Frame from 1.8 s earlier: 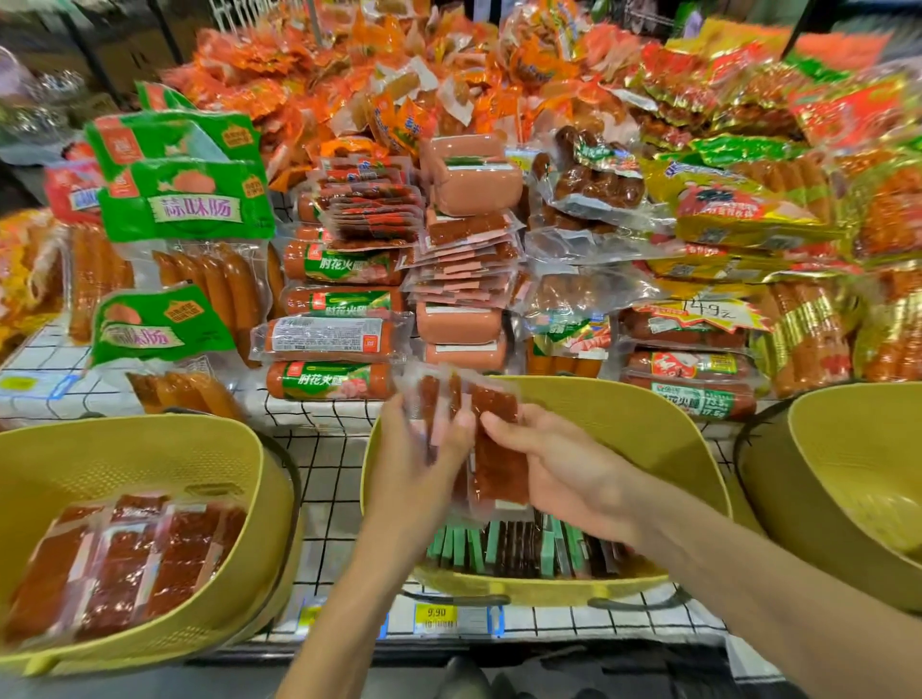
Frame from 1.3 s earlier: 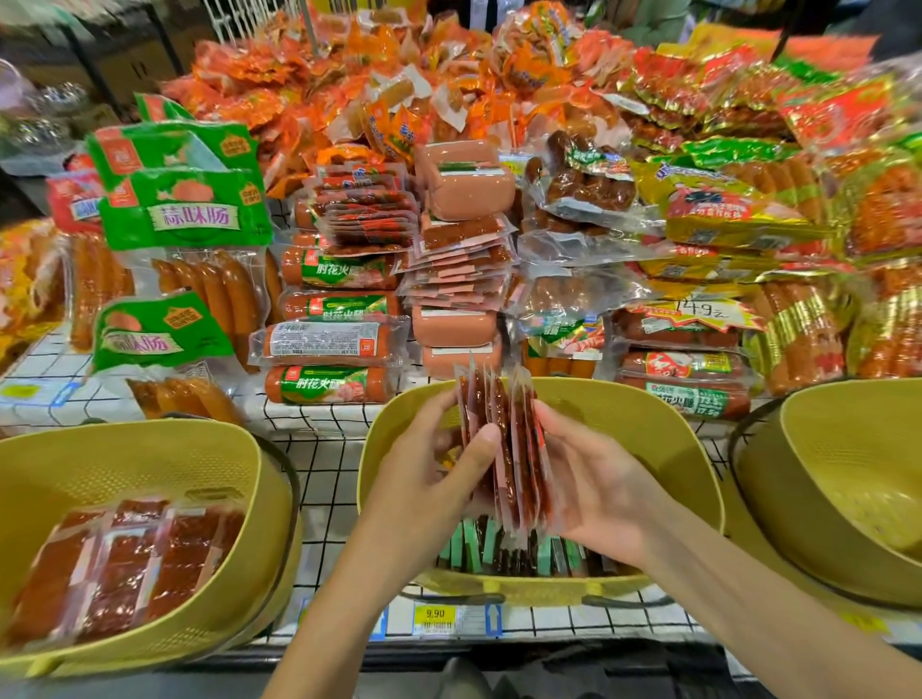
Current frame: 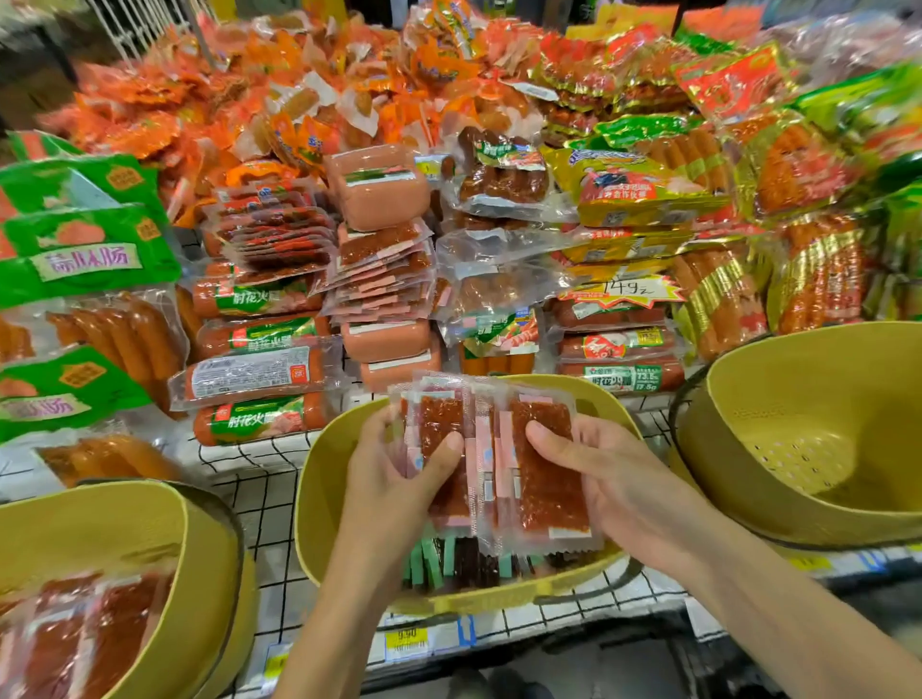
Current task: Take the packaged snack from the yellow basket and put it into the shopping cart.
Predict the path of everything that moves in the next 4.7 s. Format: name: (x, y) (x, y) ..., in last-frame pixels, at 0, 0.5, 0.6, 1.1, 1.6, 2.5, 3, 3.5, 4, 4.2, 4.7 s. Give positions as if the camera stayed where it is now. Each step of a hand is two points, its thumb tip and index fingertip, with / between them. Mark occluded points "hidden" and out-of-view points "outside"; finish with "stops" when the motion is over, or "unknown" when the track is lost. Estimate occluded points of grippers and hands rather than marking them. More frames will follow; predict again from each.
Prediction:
stack of red snack packets: (439, 454) (848, 577) outside outside outside outside outside hidden hidden hidden hidden
stack of red snack packets: (545, 468) outside outside outside outside outside outside hidden hidden hidden hidden
left hand: (463, 434)/(436, 396) (838, 555)/(806, 486) outside outside outside outside outside outside (385, 686)/(385, 604) (340, 550)/(335, 484) (349, 516)/(338, 465)
right hand: (524, 439)/(498, 433) outside outside outside outside outside outside outside (646, 671)/(612, 635) (488, 504)/(487, 484) (478, 536)/(470, 478)

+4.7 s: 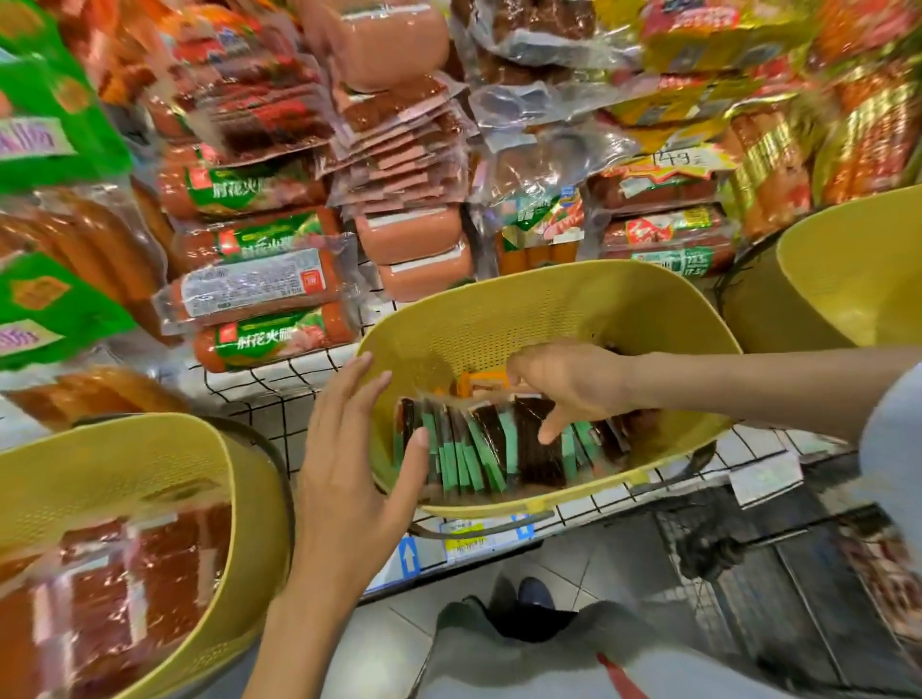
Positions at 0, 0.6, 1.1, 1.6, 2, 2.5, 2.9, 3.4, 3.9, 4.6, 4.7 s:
stack of green-edged dark snack packets: (536, 437) (455, 348) (405, 353) (451, 350) (404, 354) (410, 358) (459, 393) (407, 374) (419, 393) (350, 392) (360, 390)
left hand: (419, 426)/(390, 375) (459, 386)/(427, 311) (432, 359)/(399, 314) (469, 342)/(447, 303) (418, 349)/(393, 304) (420, 354)/(408, 318) (470, 340)/(462, 319) (426, 348)/(395, 312) (457, 367)/(417, 333) (383, 372)/(334, 341) (378, 357)/(345, 329)
right hand: (532, 437)/(513, 382) (453, 323)/(444, 308) (531, 453)/(509, 388) (437, 307)/(434, 286) (540, 459)/(518, 393) (519, 389)/(511, 372) (433, 344)/(424, 323) (512, 423)/(516, 386) (401, 297)/(407, 300) (483, 361)/(486, 342) (470, 326)/(465, 312)

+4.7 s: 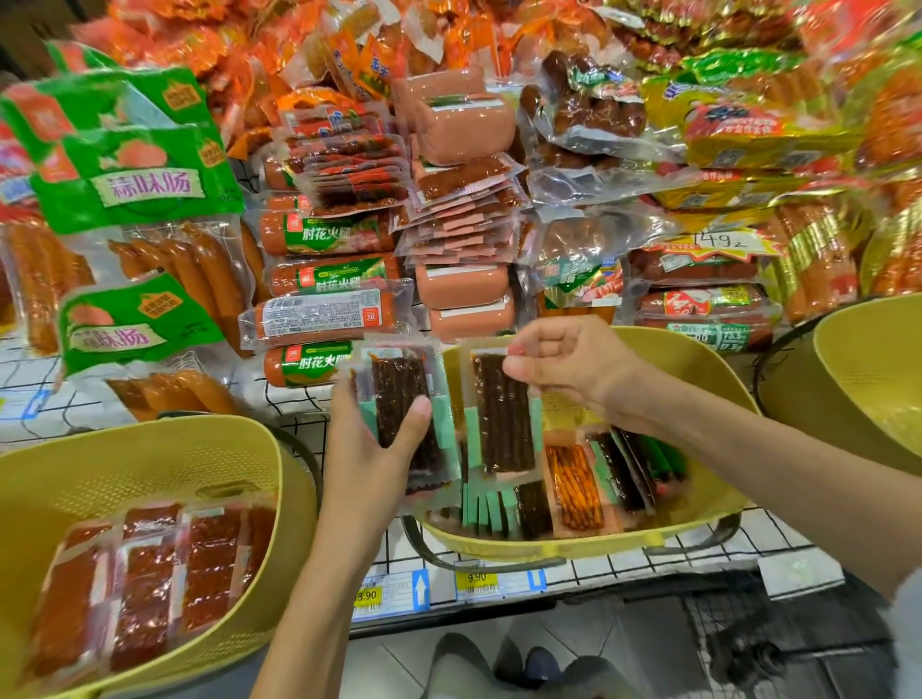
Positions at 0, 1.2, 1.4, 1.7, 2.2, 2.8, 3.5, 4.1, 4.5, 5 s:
stack of green-edged dark snack packets: (403, 418) (393, 414) (418, 424) (397, 425) (412, 413) (489, 406) (508, 419) (542, 421) outside outside
stack of green-edged dark snack packets: hidden hidden (528, 492) (523, 487) (512, 412) (538, 385) (564, 390) (701, 433) outside outside
left hand: (423, 391)/(398, 363) (407, 391)/(401, 365) (438, 416)/(412, 377) (416, 417)/(379, 375) (428, 393)/(404, 358) (501, 365)/(517, 326) (547, 424)/(542, 344) (559, 401)/(522, 350) outside outside
right hand: (507, 374)/(503, 361) (463, 381)/(460, 366) (451, 359)/(466, 344) (519, 518)/(512, 437) (493, 385)/(491, 363) (525, 389)/(479, 379) (565, 412)/(517, 377) (692, 457)/(654, 411) outside outside

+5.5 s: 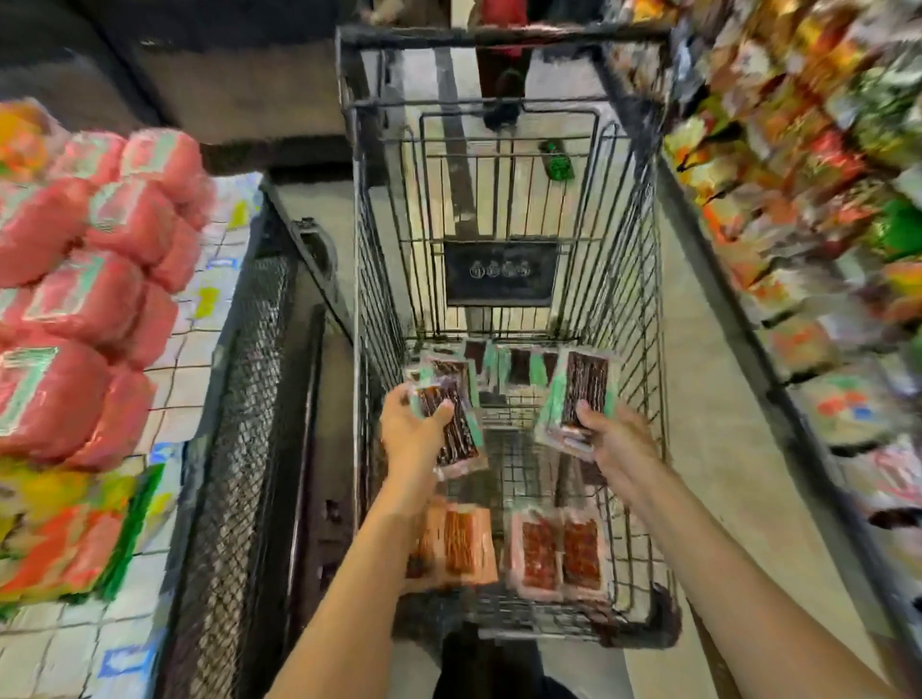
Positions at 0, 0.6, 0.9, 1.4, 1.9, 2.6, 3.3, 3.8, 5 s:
stack of green-edged dark snack packets: (447, 418) (442, 355) (444, 362) (445, 361) (445, 361) hidden hidden hidden hidden
stack of green-edged dark snack packets: (582, 399) (519, 354) (515, 355) (517, 357) (517, 357) hidden hidden hidden hidden
left hand: (447, 403)/(415, 389) (446, 348)/(429, 332) (443, 354)/(426, 351) (438, 360)/(433, 354) (364, 651)/(369, 601) unknown
right hand: (572, 407)/(584, 398) (524, 359)/(537, 355) (524, 345)/(536, 347) (523, 394)/(521, 375) (518, 606)/(492, 562) unknown

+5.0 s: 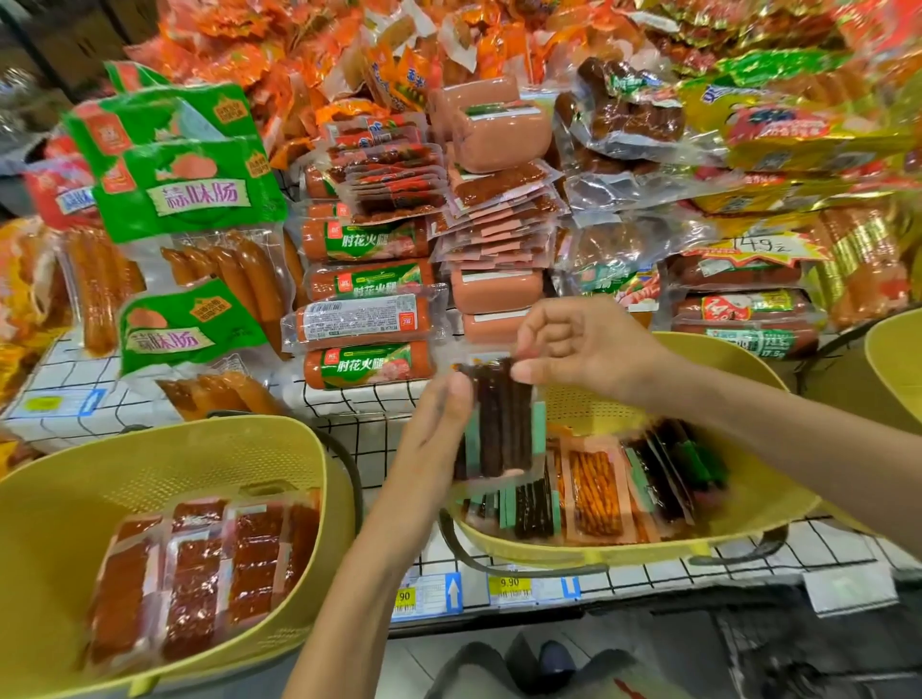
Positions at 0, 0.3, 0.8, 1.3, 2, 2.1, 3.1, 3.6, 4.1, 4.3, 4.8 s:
stack of green-edged dark snack packets: (490, 418) (434, 420) (427, 405) (414, 415) (460, 415) (432, 415) (430, 412) (403, 417) (425, 406) (451, 415) (493, 411)
stack of green-edged dark snack packets: hidden hidden hidden hidden hidden hidden (510, 482) (517, 448) (570, 411) (505, 404) (528, 426)
left hand: (476, 389)/(500, 368) (444, 404)/(438, 372) (437, 391)/(424, 352) (436, 408)/(423, 374) (485, 411)/(469, 373) (458, 411)/(441, 372) (461, 422)/(436, 382) (427, 417)/(405, 380) (450, 398)/(424, 358) (466, 372)/(489, 363) (523, 374)/(514, 361)
right hand: (510, 376)/(516, 356) (522, 489)/(542, 459) (536, 403)/(528, 386) (523, 527)/(530, 447) (471, 358)/(496, 354) (485, 390)/(511, 405) (470, 379)/(505, 412) (522, 427)/(521, 415) (565, 387)/(551, 373) (497, 367)/(482, 338) (501, 384)/(453, 398)

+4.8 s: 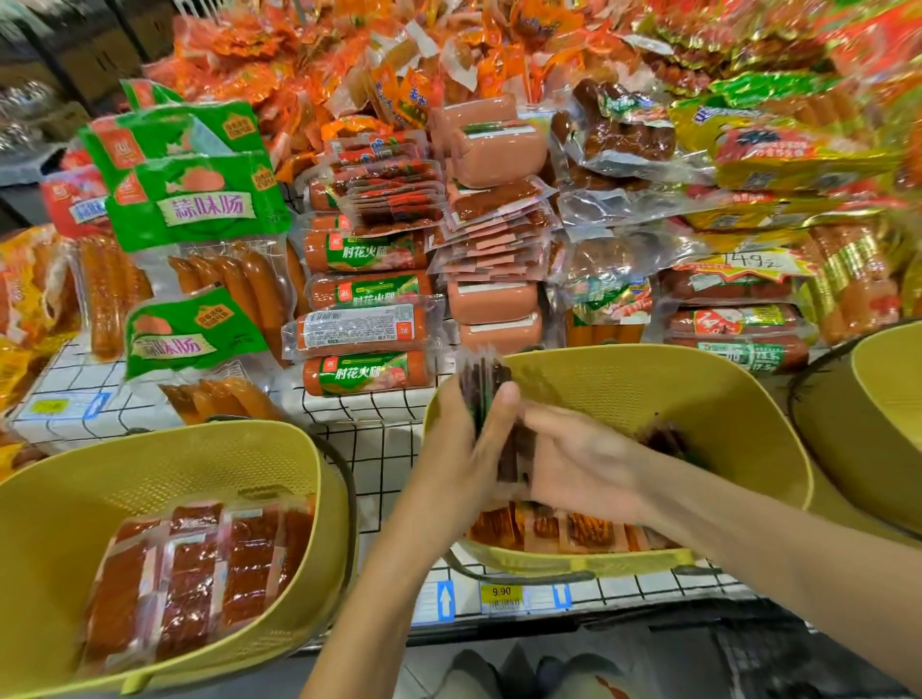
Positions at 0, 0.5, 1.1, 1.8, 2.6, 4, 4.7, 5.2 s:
stack of green-edged dark snack packets: (481, 418) (510, 409) (598, 424) outside outside outside outside hidden
stack of green-edged dark snack packets: (513, 432) (542, 407) (662, 448) outside outside outside outside hidden
left hand: (510, 382)/(503, 369) (493, 401)/(536, 359) (557, 422)/(552, 382) outside outside outside outside outside/(822, 668)
right hand: (490, 392)/(444, 405) (530, 382)/(473, 387) (660, 457)/(629, 410) outside outside outside outside outside

